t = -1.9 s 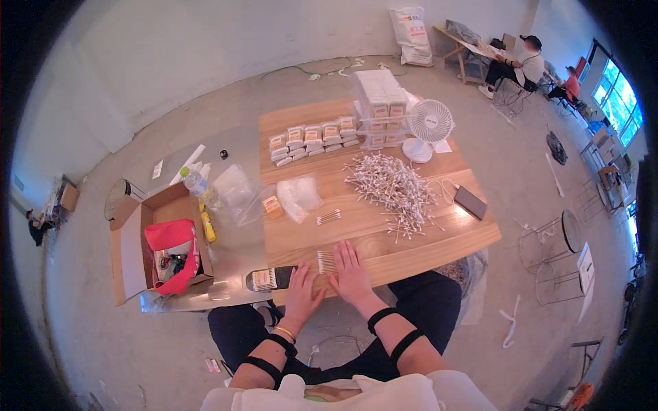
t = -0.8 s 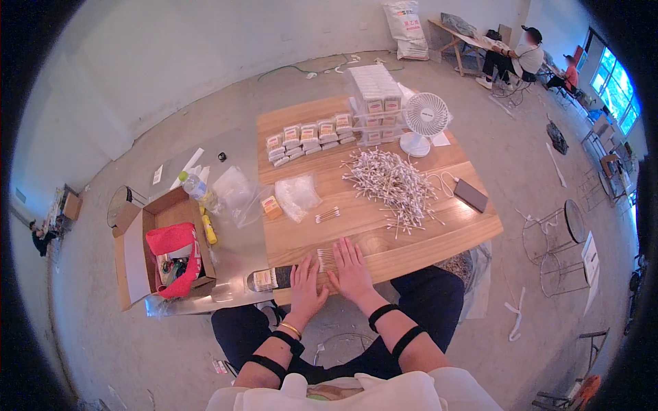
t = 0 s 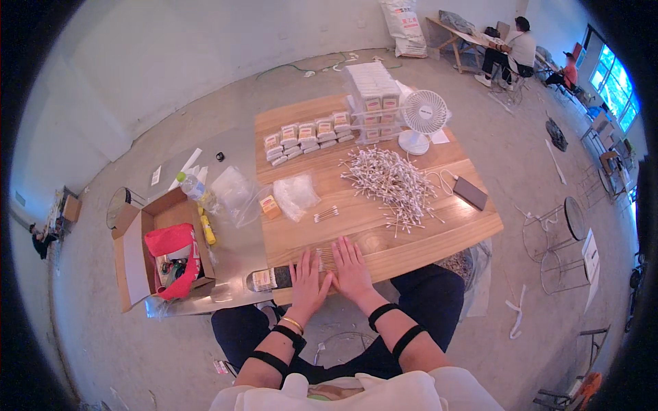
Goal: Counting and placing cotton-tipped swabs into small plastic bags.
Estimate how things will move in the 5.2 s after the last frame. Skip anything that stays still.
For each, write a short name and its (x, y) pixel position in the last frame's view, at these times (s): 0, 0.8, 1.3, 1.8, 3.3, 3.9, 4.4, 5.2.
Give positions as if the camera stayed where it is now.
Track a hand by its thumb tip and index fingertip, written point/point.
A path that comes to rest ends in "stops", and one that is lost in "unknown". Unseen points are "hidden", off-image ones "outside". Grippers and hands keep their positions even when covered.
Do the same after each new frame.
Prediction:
bunch of cotton swabs: (328, 259) (332, 258) (330, 263) (330, 262) hidden (281, 278) hidden hidden
few loose cotton swabs: (326, 214) (326, 214) (326, 214) (326, 214) (326, 214) (326, 214) (326, 214) (331, 230)
left hand: (331, 276)/(316, 253) (338, 275)/(324, 251) (338, 277)/(320, 251) (298, 266)/(282, 250) (255, 265)/(263, 275) (256, 265)/(262, 275) (270, 267)/(264, 257) (340, 254)/(330, 226)
right hand: (328, 272)/(335, 243) (336, 265)/(346, 226) (331, 272)/(336, 245) (328, 274)/(333, 246) (274, 295)/(281, 262) (274, 296)/(281, 262) (347, 231)/(348, 218) (365, 233)/(367, 216)

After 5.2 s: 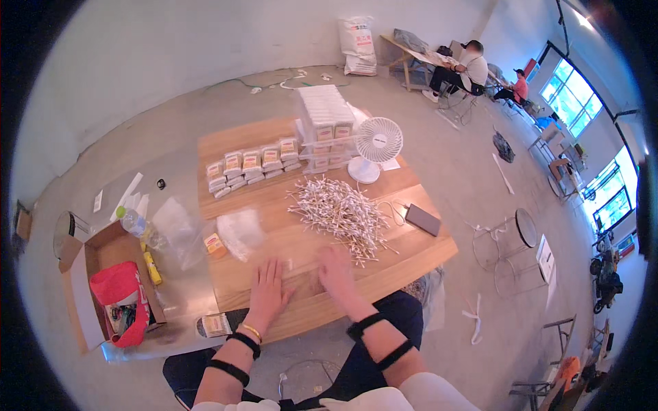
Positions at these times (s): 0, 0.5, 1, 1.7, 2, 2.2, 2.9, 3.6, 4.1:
few loose cotton swabs: (281, 265) (287, 296) hidden hidden hidden hidden hidden hidden hidden
bunch of cotton swabs: hidden (347, 250) (281, 284) (287, 286) (288, 283) (291, 282) (289, 282) (282, 292) (283, 289)
left hand: (293, 289)/(279, 261) (296, 320)/(283, 291) (297, 322)/(284, 294) (292, 296)/(274, 266) (289, 298)/(277, 270) (289, 296)/(282, 271) (296, 299)/(283, 272) (291, 301)/(274, 273) (293, 302)/(275, 276)
right hand: (317, 266)/(318, 248) (339, 258)/(344, 249) (286, 282)/(285, 275) (293, 274)/(291, 267) (290, 286)/(290, 271) (294, 283)/(295, 267) (322, 264)/(326, 261) (283, 277)/(279, 268) (309, 272)/(306, 263)

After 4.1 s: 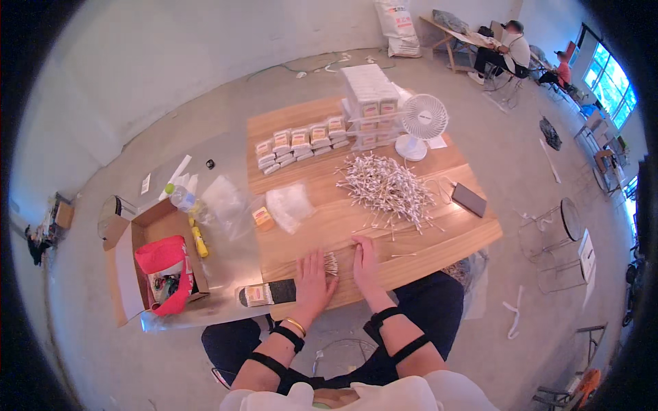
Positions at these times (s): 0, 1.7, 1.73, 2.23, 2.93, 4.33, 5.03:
bunch of cotton swabs: (327, 264) (324, 250) (324, 250) (326, 263) (321, 246) (327, 262) (327, 261)
left hand: (336, 277)/(320, 250) (339, 266)/(315, 237) (338, 265)/(315, 236) (339, 284)/(323, 252) (339, 265)/(316, 237) (344, 280)/(322, 252) (330, 259)/(315, 233)

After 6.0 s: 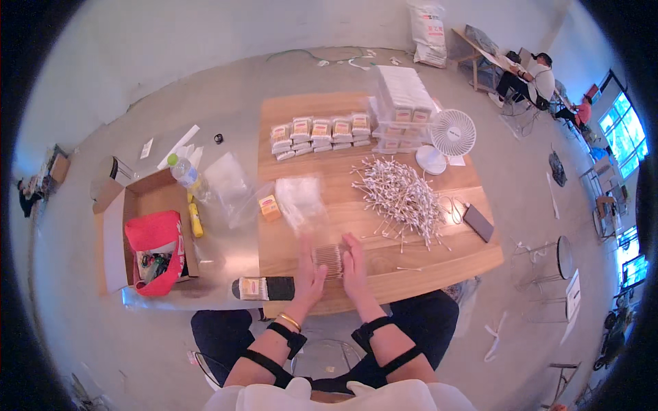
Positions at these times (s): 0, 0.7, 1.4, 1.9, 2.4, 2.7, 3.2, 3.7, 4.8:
left hand: (328, 265)/(307, 237) (344, 283)/(330, 254) (345, 286)/(332, 257) (334, 286)/(312, 258) (333, 287)/(309, 258) (328, 290)/(310, 262) (333, 285)/(320, 260) (329, 286)/(305, 258) (330, 287)/(316, 260)
right hand: (341, 253)/(340, 238) (338, 251)/(336, 241) (351, 243)/(352, 238) (336, 282)/(345, 250) (328, 285)/(335, 255) (325, 286)/(334, 254) (337, 280)/(361, 246) (323, 288)/(332, 255) (331, 288)/(348, 250)

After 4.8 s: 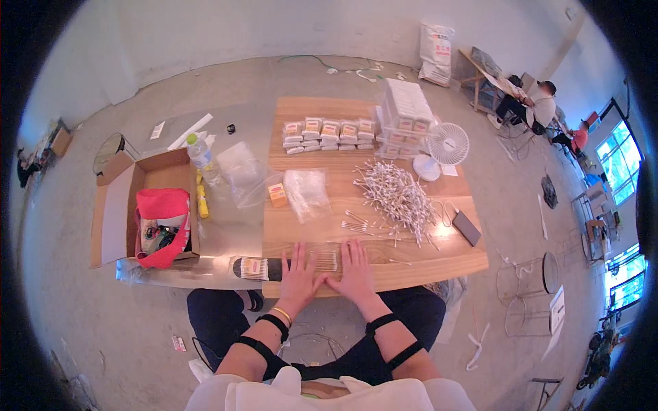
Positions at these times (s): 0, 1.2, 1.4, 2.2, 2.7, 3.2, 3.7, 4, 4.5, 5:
left hand: (326, 275)/(315, 249) (323, 276)/(303, 247) (314, 285)/(303, 259) unknown
right hand: (326, 277)/(345, 241) (316, 277)/(330, 247) (313, 276)/(329, 246) unknown

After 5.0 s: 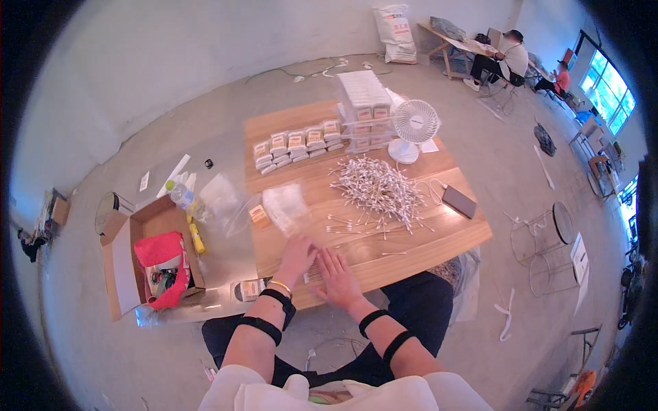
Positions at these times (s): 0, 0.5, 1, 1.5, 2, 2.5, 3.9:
bunch of cotton swabs: (314, 274) (314, 272) (315, 269) (317, 269) (313, 270) (285, 283) hidden
left hand: (315, 250)/(314, 247) (300, 263)/(298, 259) (324, 283)/(306, 261) (325, 283)/(308, 260) (309, 280)/(290, 260) (243, 275)/(252, 285) (252, 278)/(243, 270)
right hand: (311, 287)/(321, 253) (311, 287)/(321, 253) (317, 285)/(321, 254) (318, 284)/(321, 254) (318, 282)/(319, 254) (292, 292)/(291, 268) (350, 228)/(352, 217)

